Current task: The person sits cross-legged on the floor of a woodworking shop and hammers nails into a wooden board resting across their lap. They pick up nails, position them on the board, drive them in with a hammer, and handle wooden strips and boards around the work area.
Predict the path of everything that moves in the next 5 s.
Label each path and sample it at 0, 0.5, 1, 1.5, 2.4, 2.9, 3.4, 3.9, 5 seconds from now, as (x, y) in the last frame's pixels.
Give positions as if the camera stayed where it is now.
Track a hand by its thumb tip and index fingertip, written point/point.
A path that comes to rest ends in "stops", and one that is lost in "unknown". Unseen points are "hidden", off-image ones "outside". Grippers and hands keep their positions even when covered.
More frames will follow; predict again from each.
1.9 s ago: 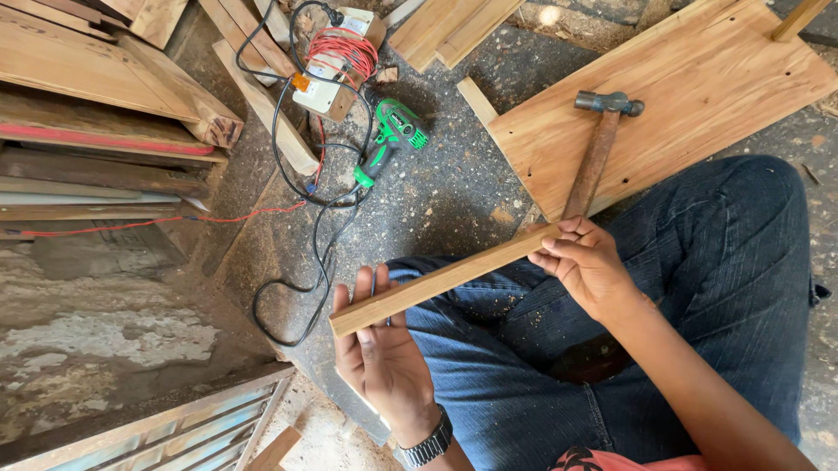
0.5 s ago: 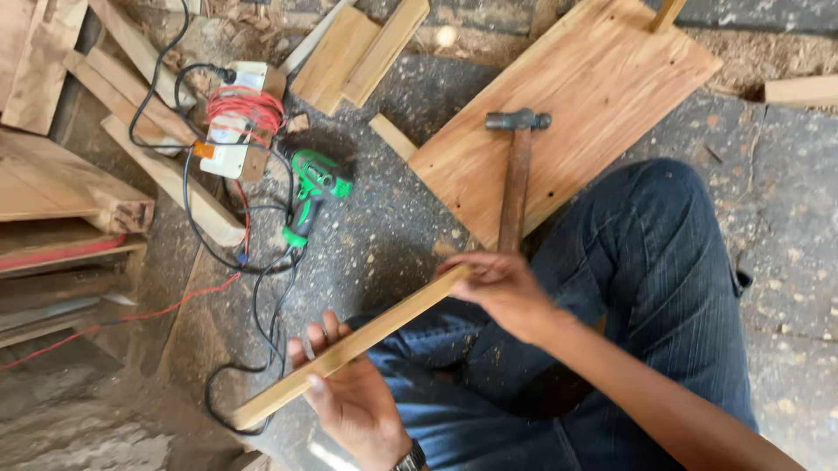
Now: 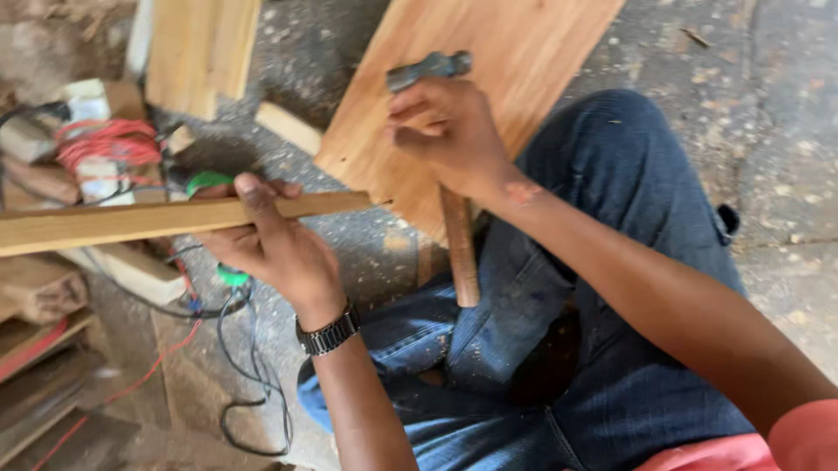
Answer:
square wooden stick with drilled end: (183, 218) (236, 229) (263, 236) (290, 220) (355, 148) (392, 122) (378, 140) (390, 122) (391, 137)
ball-peen hammer with wooden handle: (453, 203) (453, 203) (456, 186) (459, 179) (504, 193) (778, 16) (629, 134) (551, 209) (495, 280)
left hand: (246, 181)/(228, 190) (314, 191)/(294, 201) (343, 195)/(326, 203) (357, 187)/(344, 200) (374, 155)/(373, 156) (410, 140)/(394, 125) (393, 153)/(383, 142) (404, 147)/(386, 129) (408, 140)/(393, 119)
right hand: (388, 140)/(393, 119) (394, 115)/(399, 109) (423, 164)/(432, 119) (429, 185)/(448, 141) (552, 281)/(559, 216) (627, 223)/(629, 131) (640, 272)/(608, 169) (580, 284)/(568, 220) (519, 340)/(525, 264)

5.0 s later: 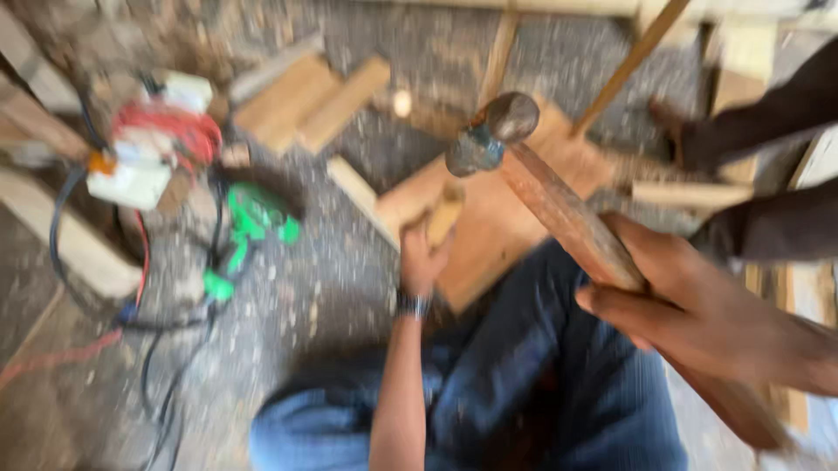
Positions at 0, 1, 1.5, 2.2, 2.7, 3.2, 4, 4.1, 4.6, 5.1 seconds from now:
square wooden stick with drilled end: (444, 217) (428, 175) (412, 174) (454, 178) (457, 189) (465, 197) (384, 197) (355, 198) (338, 259) (284, 266)
ball-peen hammer with wooden handle: (596, 249) (658, 384) (632, 383) (632, 387) (634, 390) (633, 389) (626, 396) (618, 400) (562, 446) (563, 453)
left hand: (457, 222)/(449, 207) (440, 228)/(430, 213) (437, 217)/(427, 194) (456, 229)/(440, 206) (453, 237)/(439, 214) (452, 236)/(444, 216) (420, 214)/(416, 210) (408, 221)/(402, 218) (338, 242)/(330, 237) (268, 245)/(277, 256)
right hand: (593, 295)/(594, 260) (650, 408)/(633, 372) (625, 403)/(605, 371) (622, 403)/(602, 369) (622, 402)/(601, 368) (621, 403)/(599, 367) (619, 407)/(596, 373) (612, 416)/(587, 380) outside outside/(556, 464)

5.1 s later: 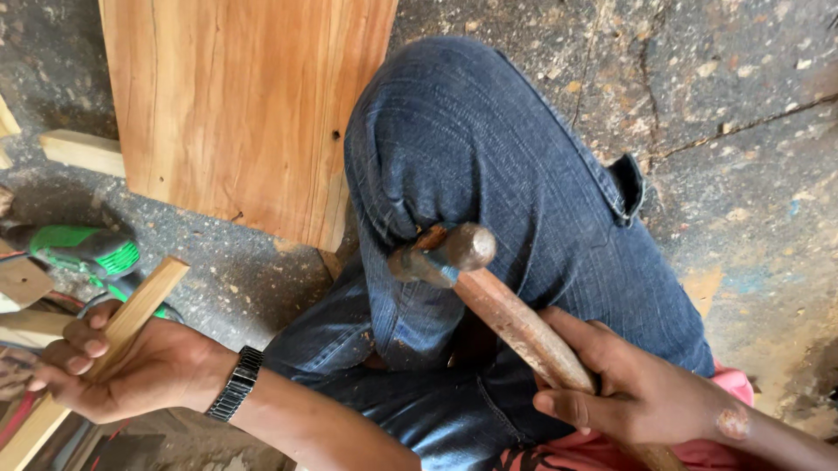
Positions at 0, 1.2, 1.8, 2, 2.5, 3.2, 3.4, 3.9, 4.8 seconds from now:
square wooden stick with drilled end: (94, 360) (186, 357) (176, 346) (115, 372) (43, 351) (72, 329) (80, 331) (67, 328) (138, 127)
ball-peen hammer with wooden handle: (537, 347) (532, 374) (548, 289) (535, 292) (500, 312) (500, 313) (501, 314) (500, 305) (425, 192)
left hand: (39, 377)/(67, 369) (127, 372)/(149, 371) (127, 361)/(173, 356) (74, 370)/(126, 367) (58, 295)/(75, 293) (76, 268)/(108, 276) (90, 264)/(111, 273) (129, 233)/(134, 256) (178, 140)/(172, 134)
right hand: (541, 398)/(530, 359) (534, 411)/(518, 344) (533, 347)/(503, 280) (517, 349)/(501, 294) (497, 363)/(495, 332) (496, 369)/(485, 329) (495, 366)/(482, 325) (489, 359)/(487, 330) (451, 289)/(426, 205)

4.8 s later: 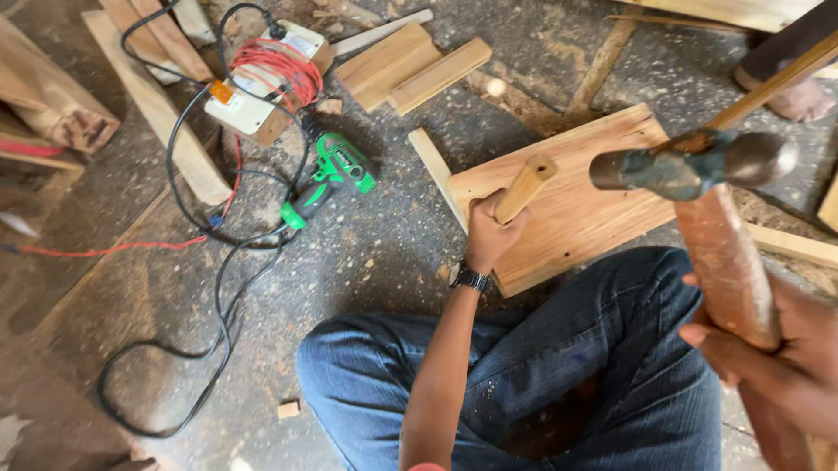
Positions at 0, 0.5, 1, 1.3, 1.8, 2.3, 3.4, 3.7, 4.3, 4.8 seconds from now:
square wooden stick with drilled end: (521, 191) (561, 195) (552, 200) (539, 200) (534, 200) (507, 209) (513, 199) (514, 201) (460, 198) (490, 193)
ball-peen hammer with wooden handle: (733, 288) (767, 167) (741, 241) (713, 227) (720, 233) (728, 241) (719, 283) (758, 419) outside (714, 466)
left hand: (528, 208)/(525, 204) (540, 221)/(527, 199) (537, 224)/(524, 205) (530, 216)/(520, 200) (531, 209)/(517, 187) (515, 225)/(513, 207) (518, 219)/(514, 212) (518, 218)/(514, 219) (492, 238)/(494, 211) (495, 240)/(488, 207)
right hand: (685, 335)/(697, 300) (707, 303)/(721, 261) (692, 306)/(703, 263) (683, 304)/(694, 261) (695, 321)/(706, 278) (699, 319)/(715, 273) (707, 361)/(697, 304) (725, 453)/(721, 409) outside/(670, 444) outside/(689, 445)

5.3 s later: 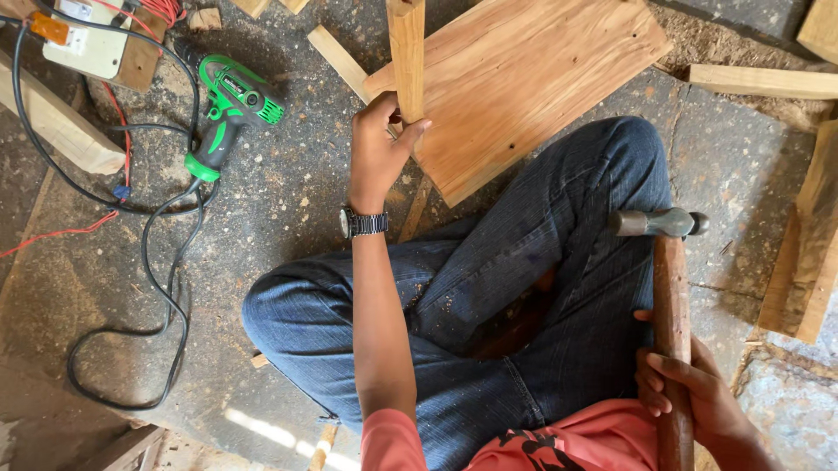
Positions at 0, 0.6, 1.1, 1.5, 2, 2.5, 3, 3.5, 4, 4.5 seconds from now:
square wooden stick with drilled end: (407, 63) (380, 68) (412, 69) (417, 73) (418, 41) (438, 61) (450, 69) (451, 74) (469, 72) (469, 72)
ball-peen hammer with wooden handle: (672, 334) (674, 332) (674, 335) (676, 335) (681, 337) (644, 180) (659, 77) outside hidden hidden
wide wooden board with an attached leg: (517, 85) (517, 85) (517, 85) (517, 85) (517, 85) (517, 85) (517, 85) (517, 85) (523, 61) (523, 53)
left hand: (428, 123)/(415, 111) (410, 116)/(397, 85) (432, 130)/(406, 67) (429, 127)/(396, 65) (462, 74)/(398, 16) (462, 70)/(456, 72) (467, 82)/(452, 78) (473, 85)/(454, 73) (471, 177)/(465, 185) (487, 163)/(469, 173)
right hand: (659, 361)/(643, 319) (658, 357)/(639, 318) (659, 357)/(638, 318) (661, 358)/(641, 319) (653, 353)/(640, 310) (618, 259)/(641, 198) (659, 173)/(685, 127) (793, 245)/(817, 220) (713, 319)/(720, 309) (734, 235)/(760, 215)

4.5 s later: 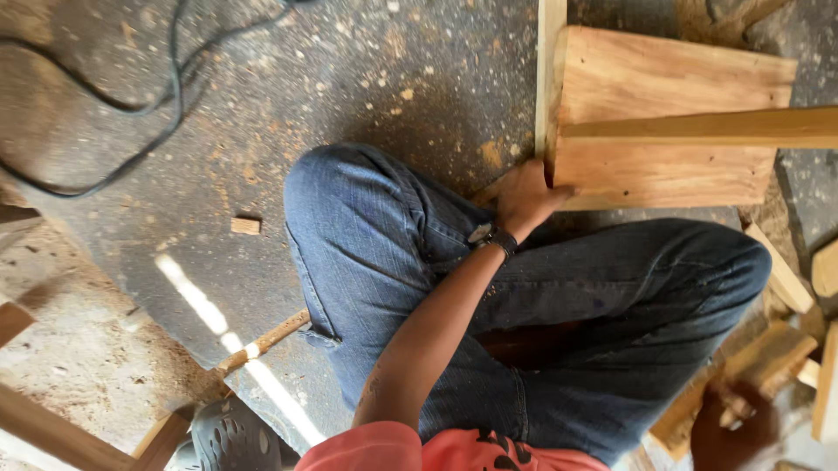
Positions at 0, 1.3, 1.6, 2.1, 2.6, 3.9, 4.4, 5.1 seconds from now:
square wooden stick with drilled end: (700, 128) (637, 79) (695, 95) (669, 125) (664, 126) (652, 134) (643, 129) (627, 115)
wide wooden board with an attached leg: (670, 120) (687, 130) (680, 126) (663, 128) (658, 123) (652, 127) (644, 124) (640, 127)
left hand: (578, 191)/(548, 185) (583, 170)/(575, 146) (595, 173)/(589, 140) (604, 175)/(594, 136) (608, 179)/(597, 147) (614, 193)/(595, 155) (604, 186)/(592, 169) (588, 181)/(571, 181)
right hand: (705, 373)/(729, 370) (597, 216)/(611, 168) (597, 214)/(610, 169) (594, 213)/(618, 169) (589, 206)/(615, 169) (594, 209)/(614, 171) (596, 203)/(607, 160) (586, 197)/(612, 155)

